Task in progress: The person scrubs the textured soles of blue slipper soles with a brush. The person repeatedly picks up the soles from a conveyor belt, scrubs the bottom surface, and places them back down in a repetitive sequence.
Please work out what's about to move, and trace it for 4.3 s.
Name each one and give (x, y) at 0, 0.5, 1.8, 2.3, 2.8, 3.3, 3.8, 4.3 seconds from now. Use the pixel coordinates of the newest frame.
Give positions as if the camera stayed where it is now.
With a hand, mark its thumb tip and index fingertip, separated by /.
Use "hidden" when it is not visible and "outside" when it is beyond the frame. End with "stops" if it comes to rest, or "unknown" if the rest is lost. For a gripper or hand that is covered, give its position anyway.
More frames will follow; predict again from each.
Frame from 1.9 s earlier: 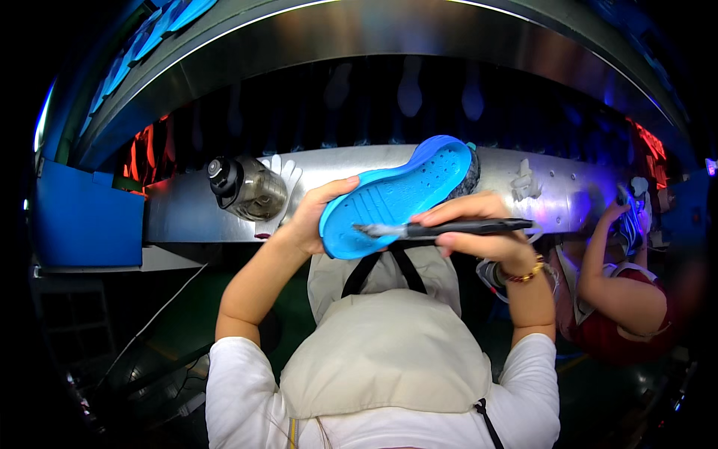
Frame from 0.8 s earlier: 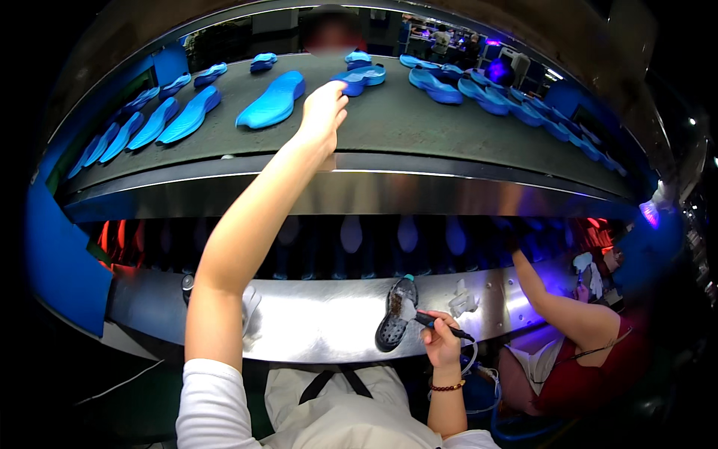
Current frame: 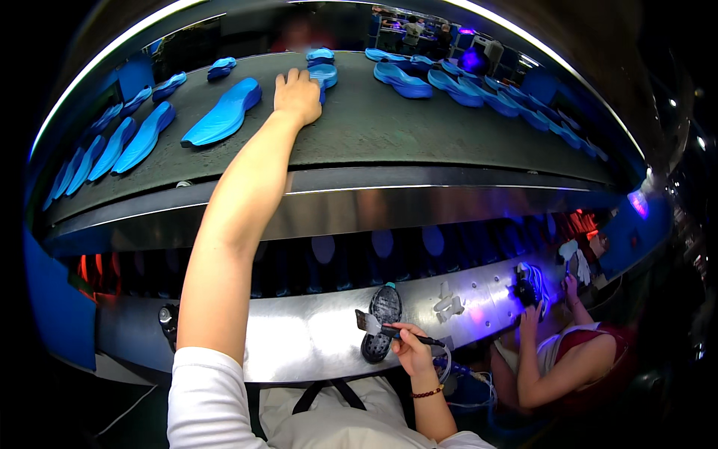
black-handled brush with tube: (395, 331) (423, 327) (354, 386) (374, 362) (375, 383) (382, 362) (369, 375) (362, 358)
blue slipper sole: (321, 80) (337, 125) (303, 333) (323, 343) (296, 322) (293, 316) (275, 312) (274, 307)
left hand: (316, 101)/(310, 86) (326, 156)/(310, 146) (265, 319)/(317, 316) (276, 320)/(330, 314) (244, 315)/(311, 300) (236, 306)/(304, 291) (231, 299)/(280, 282) (234, 295)/(288, 284)
right hand: (404, 330)/(395, 325) (419, 327)/(412, 315) (346, 387)/(337, 378) (360, 369)/(349, 359) (368, 392)/(356, 383) (373, 380)/(363, 367) (356, 389)/(344, 378) (345, 374)/(335, 361)

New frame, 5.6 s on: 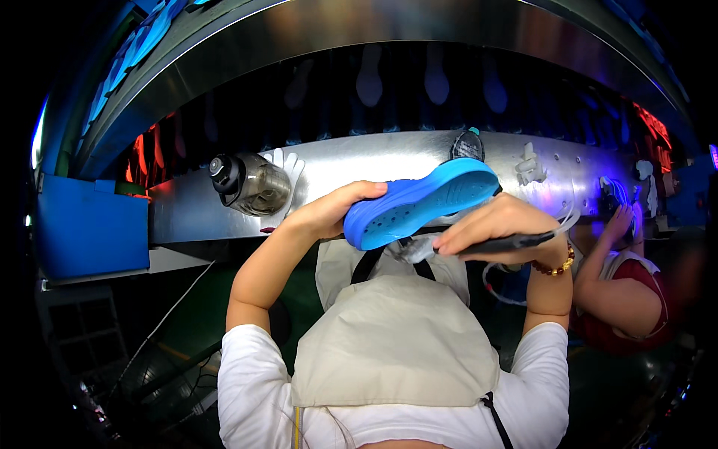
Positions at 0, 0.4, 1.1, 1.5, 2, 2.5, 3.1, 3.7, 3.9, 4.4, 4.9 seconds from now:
black-handled brush with tube: (477, 245) (468, 210) (425, 275) (434, 241) (434, 203) (430, 248) (435, 265) (464, 242) (470, 243) (443, 222) (399, 164)
blue slipper sole: (421, 204) (399, 204) (358, 186) (346, 180) (354, 131) (370, 125) (403, 157) (402, 227) (391, 220) (387, 191) (371, 187)
left hand: (387, 182)/(408, 196) (346, 173)/(377, 188) (307, 160)/(369, 148) (283, 153)/(348, 129) (283, 150)/(355, 118) (313, 146)/(370, 127) (344, 144)/(388, 144) (387, 204)/(405, 207) (374, 202)/(391, 200) (362, 174)/(387, 172) (370, 172)/(387, 164)
right hand: (462, 256)/(444, 244) (462, 235)/(452, 221) (415, 265)/(406, 260) (426, 246)/(416, 231) (437, 210)/(424, 193) (426, 249)/(414, 230) (426, 274)/(414, 261) (452, 253)/(437, 246) (457, 253)/(442, 243) (432, 228)/(421, 220) (381, 159)/(387, 176)

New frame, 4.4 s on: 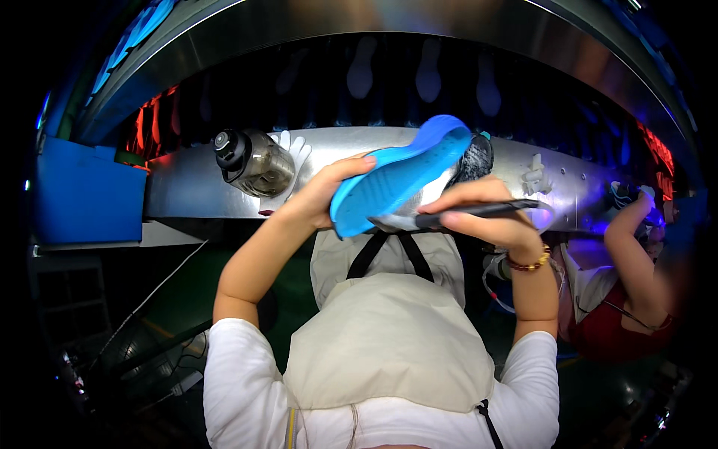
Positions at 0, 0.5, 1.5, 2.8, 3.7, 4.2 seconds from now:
black-handled brush with tube: (454, 214) (415, 154) (477, 194) (495, 186) (470, 169) (424, 202)
blue slipper sole: (398, 180) (383, 175) (363, 23) outside stops
blue slipper sole: hidden hidden outside outside (421, 185) (389, 168)
left hand: (377, 158)/(400, 161) (384, 159)/(400, 155) (271, 29)/(352, 13) outside (371, 152)/(440, 164) (346, 150)/(406, 150)
right hand: (443, 219)/(432, 211) (397, 146)/(401, 164) (494, 187)/(479, 186) (497, 189)/(495, 178) (474, 172)/(467, 160) (413, 202)/(409, 189)

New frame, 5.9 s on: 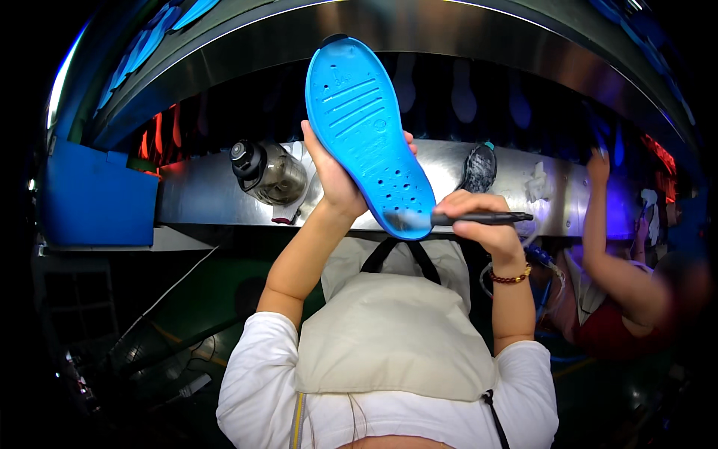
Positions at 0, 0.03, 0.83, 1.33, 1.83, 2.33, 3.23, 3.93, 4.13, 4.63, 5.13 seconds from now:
black-handled brush with tube: (458, 219) (458, 215) (469, 234) (485, 245) (463, 214) (459, 217) (446, 239) (456, 231) (469, 258) (481, 240) (491, 189)
blue slipper sole: (368, 137) (370, 136) (438, 206) (411, 206) (379, 182) (386, 187) (405, 139) (441, 172) (440, 207) (421, 216) (419, 206)
left hand: (301, 123)/(390, 112) (302, 123)/(390, 110) (399, 179)/(427, 199) (372, 177)/(397, 193) (341, 144)/(401, 145) (332, 146)/(402, 144) (349, 155)/(402, 138) (387, 150)/(421, 160) (414, 177)/(430, 193) (402, 194)/(413, 200) (386, 190)/(414, 191)
right hand: (457, 231)/(448, 216) (456, 228)/(448, 212) (462, 259)/(449, 247) (472, 253)/(461, 242) (454, 220)/(448, 201) (439, 237)/(431, 225) (439, 245)/(433, 226) (448, 258)/(439, 242) (455, 262)/(442, 252) (474, 251)/(464, 239) (483, 194)/(482, 182)

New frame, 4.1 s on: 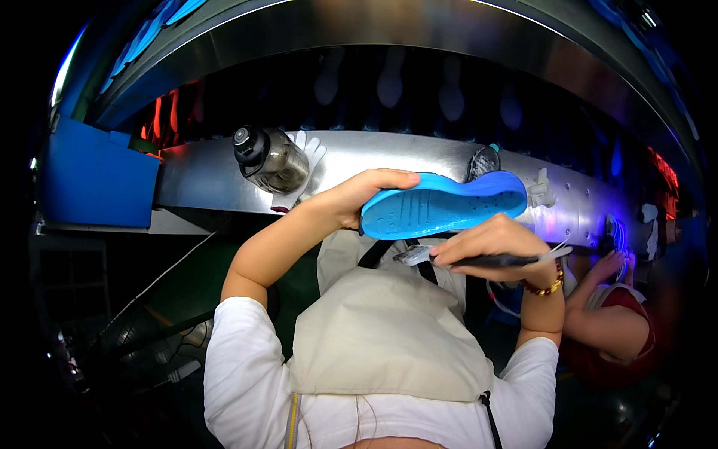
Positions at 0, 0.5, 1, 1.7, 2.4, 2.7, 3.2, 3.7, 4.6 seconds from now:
black-handled brush with tube: (469, 259) (482, 243) (496, 194) (513, 215) (496, 204) (497, 193) (491, 197) (494, 188) (499, 201)
blue slipper sole: (443, 207) (423, 214) (421, 203) outside stops
left hand: (419, 174)/(434, 191) (406, 191)/(415, 197) (389, 185)/(418, 188) outside outside (497, 4)/outside (496, 2)/outside (504, 10)/(491, 7) (522, 54)/(497, 16)
right hand: (455, 263)/(443, 253) (474, 253)/(465, 240) (487, 196)/(487, 184) (520, 209)/(512, 198) (510, 200)/(497, 194) (497, 186)/(496, 186) (495, 188)/(476, 183) (508, 198)/(491, 195) outside

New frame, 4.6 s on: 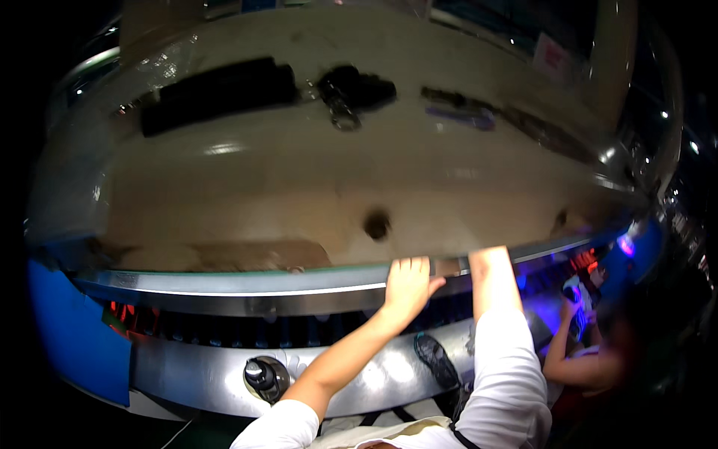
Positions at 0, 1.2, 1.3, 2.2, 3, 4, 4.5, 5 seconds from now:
black-handled brush with tube: (443, 368) (443, 368) (443, 368) (443, 368) (443, 368) (443, 368) (453, 339) (437, 378)
blue slipper sole: hidden (374, 187) (374, 187) (474, 175) (557, 231) (329, 431) (357, 408) (405, 398)
left hand: (438, 282)/(419, 260) (410, 277)/(399, 261) (402, 278)/(391, 262) (402, 276)/(395, 260) (410, 306)/(406, 287) (326, 433)/(332, 417) (344, 406)/(361, 394) (368, 384)/(415, 379)
right hand: (429, 197)/(431, 191) (391, 192)/(390, 178) (399, 205)/(395, 188) (496, 160)/(490, 161) (576, 243)/(569, 242) (456, 377)/(445, 379) (445, 337)/(442, 333) (433, 376)/(427, 368)

